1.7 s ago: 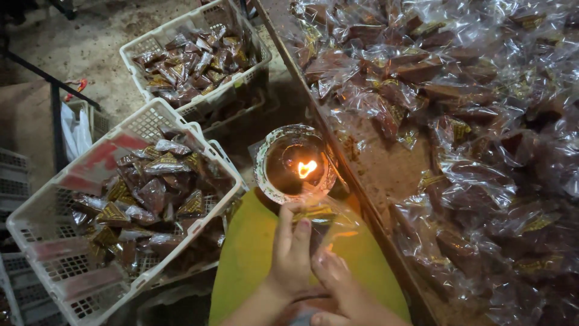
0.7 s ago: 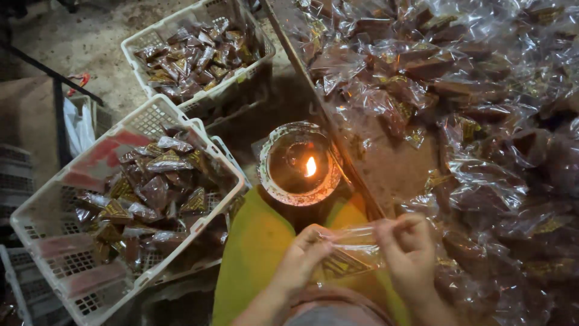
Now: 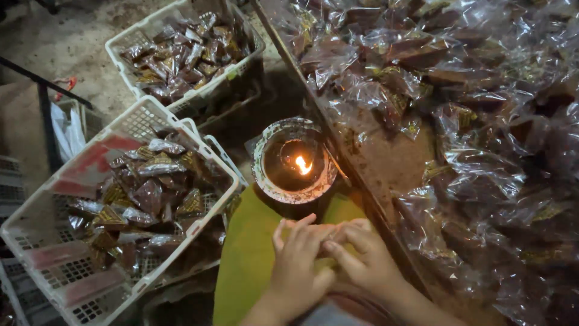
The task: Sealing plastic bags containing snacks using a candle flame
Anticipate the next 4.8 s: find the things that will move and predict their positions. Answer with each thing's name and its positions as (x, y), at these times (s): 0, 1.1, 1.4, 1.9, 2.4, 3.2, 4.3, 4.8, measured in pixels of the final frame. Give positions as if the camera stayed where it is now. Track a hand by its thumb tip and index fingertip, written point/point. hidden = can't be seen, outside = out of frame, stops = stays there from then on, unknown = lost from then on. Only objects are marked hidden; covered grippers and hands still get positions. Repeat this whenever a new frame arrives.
brown snack in clear bag: (321, 239) (314, 227) (190, 196) hidden hidden hidden hidden hidden
brown snack in clear bag: (422, 222) (422, 222) (422, 222) (365, 261) (334, 239) (313, 202) (268, 227) (169, 225)
left hand: (338, 267)/(328, 234) (301, 230)/(303, 199) (214, 208)/(201, 195) (345, 264)/(354, 240) (325, 242)/(323, 224) (271, 194)/(279, 195) (280, 235)/(267, 205) (260, 224)/(261, 211)
right hand: (327, 246)/(325, 250) (319, 218)/(322, 217) (380, 217)/(384, 209) (369, 254)/(360, 231) (349, 239)/(343, 242) (320, 218)/(316, 193) (386, 207)/(388, 204) (464, 199)/(461, 197)

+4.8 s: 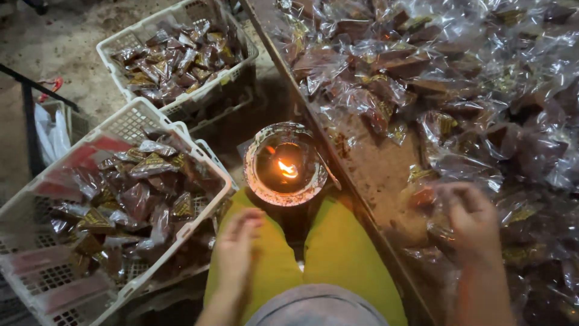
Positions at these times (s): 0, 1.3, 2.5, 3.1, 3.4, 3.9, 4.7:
brown snack in clear bag: (441, 210) (313, 214) (303, 224) (103, 179) hidden hidden hidden
brown snack in clear bag: (469, 172) (469, 172) (469, 172) (463, 178) (417, 233) (337, 237) (316, 220)
left hand: (252, 222)/(253, 211) (316, 232)/(321, 217) (307, 239)/(306, 211) (212, 203)/(258, 187) (315, 207)/(341, 224) (321, 223)/(321, 227) (322, 226)/(324, 224)
right hand: (446, 198)/(443, 196) (319, 204)/(324, 199) (317, 215)/(315, 218) (451, 179)/(462, 169) (431, 217)/(423, 216) (370, 223)/(360, 211) (316, 220)/(314, 209)

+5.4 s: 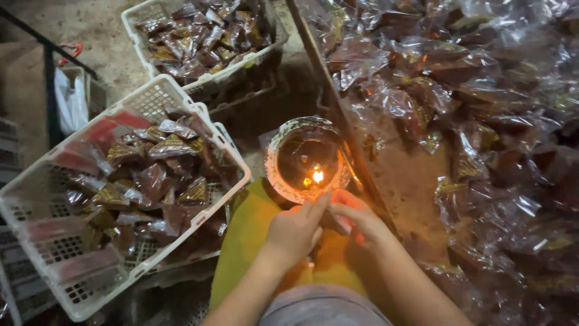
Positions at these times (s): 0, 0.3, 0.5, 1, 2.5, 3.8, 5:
brown snack in clear bag: (335, 217) (211, 172) hidden hidden hidden hidden hidden
brown snack in clear bag: (452, 199) (452, 199) (449, 198) (364, 245) (352, 239) (341, 245) hidden
left hand: (314, 222)/(325, 192) (228, 202)/(219, 175) (213, 200)/(218, 188) (363, 256)/(365, 231) (354, 244)/(355, 231) (326, 252)/(340, 220) (349, 237)/(351, 245)
right hand: (331, 203)/(335, 208) (429, 192)/(435, 188) (439, 210)/(458, 188) (352, 281)/(340, 264) (364, 235)/(360, 245) (342, 236)/(359, 235) (422, 233)/(425, 226)

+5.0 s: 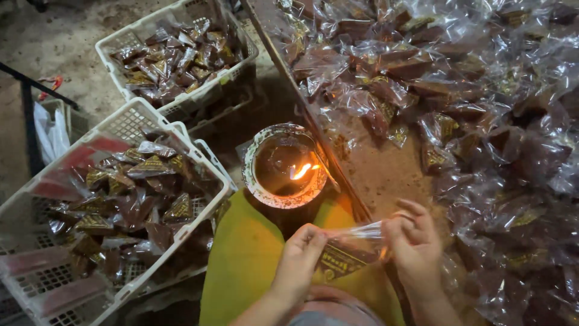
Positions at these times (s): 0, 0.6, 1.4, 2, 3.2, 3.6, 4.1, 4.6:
brown snack in clear bag: (348, 251) (328, 246) (313, 201) (325, 252) hidden hidden hidden hidden
brown snack in clear bag: hidden hidden hidden hidden (345, 258) (331, 237) (316, 244) (309, 195)
left hand: (323, 232)/(326, 240) (334, 257)/(330, 230) (295, 223)/(299, 212) (319, 267)/(326, 229) (332, 245)/(335, 249) (331, 245)/(322, 226) (305, 221)/(302, 244) (281, 210)/(280, 210)
right hand: (390, 221)/(393, 214) (338, 236)/(338, 243) (318, 199)/(328, 194) (330, 238)/(342, 230) (357, 261)/(351, 246) (347, 243)/(338, 240) (321, 260)/(314, 231) (311, 198)/(310, 185)

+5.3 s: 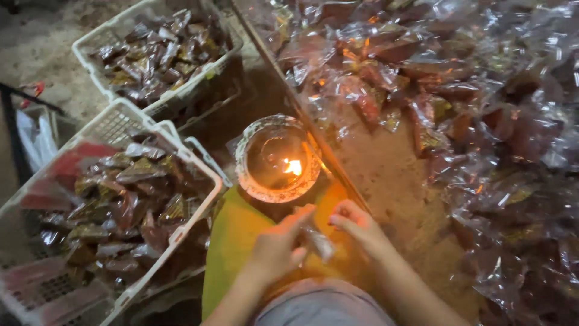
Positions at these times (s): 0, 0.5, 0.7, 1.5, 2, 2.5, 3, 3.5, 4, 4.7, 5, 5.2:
brown snack in clear bag: hidden (464, 177) (420, 211) (306, 217) (282, 209) (195, 224) hidden hidden hidden hidden hidden hidden
brown snack in clear bag: (431, 134) (431, 134) (431, 134) (431, 134) (431, 134) (431, 134) (386, 173) (345, 228) (313, 227) (293, 198) (301, 230) (315, 242)
left hand: (306, 245)/(308, 209) (212, 218)/(210, 205) (310, 242)/(306, 216) (307, 227)/(299, 231) (267, 211)/(266, 206) (195, 204)/(210, 206) (308, 242)/(303, 201) (328, 258)/(317, 255) (300, 243)/(306, 217) (303, 216)/(302, 210) (307, 244)/(301, 210) (302, 249)/(308, 214)
right hand: (333, 219)/(338, 219) (472, 182)/(477, 178) (416, 204)/(409, 200) (298, 223)/(299, 224) (289, 183)/(294, 192) (369, 177)/(374, 180) (411, 181)/(400, 173) (413, 196)/(415, 196) (336, 223)/(333, 233) (332, 218)/(323, 214) (313, 232)/(315, 241) (342, 208)/(343, 216)

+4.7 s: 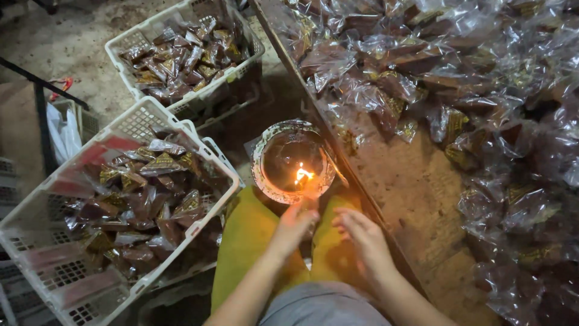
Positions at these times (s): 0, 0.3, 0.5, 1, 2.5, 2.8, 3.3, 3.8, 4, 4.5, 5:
brown snack in clear bag: (308, 197) (315, 229) (328, 241) hidden hidden hidden hidden hidden hidden hidden hidden
brown snack in clear bag: hidden hidden hidden (554, 154) (336, 223) (303, 201) (315, 233) (151, 211) hidden hidden hidden
brown snack in clear bag: hidden hidden hidden hidden hidden hidden hidden hidden (507, 199) (398, 240) (352, 255)
left hand: (316, 216)/(316, 209) (320, 243)/(316, 209) (316, 246)/(323, 213) (228, 213)/(221, 199) (335, 240)/(332, 220) (308, 208)/(313, 212) (309, 232)/(310, 213) (200, 202)/(220, 214) (224, 205)/(242, 220) (377, 280)/(379, 223) (353, 255)/(349, 226)
right hand: (345, 219)/(337, 214) (327, 230)/(329, 239) (357, 209)/(357, 217) (528, 149)/(535, 148) (364, 209)/(357, 223) (395, 193)/(385, 199) (335, 245)/(340, 247) (438, 214)/(465, 194) (505, 210)/(538, 199) (424, 225)/(420, 225) (366, 244)/(367, 216)

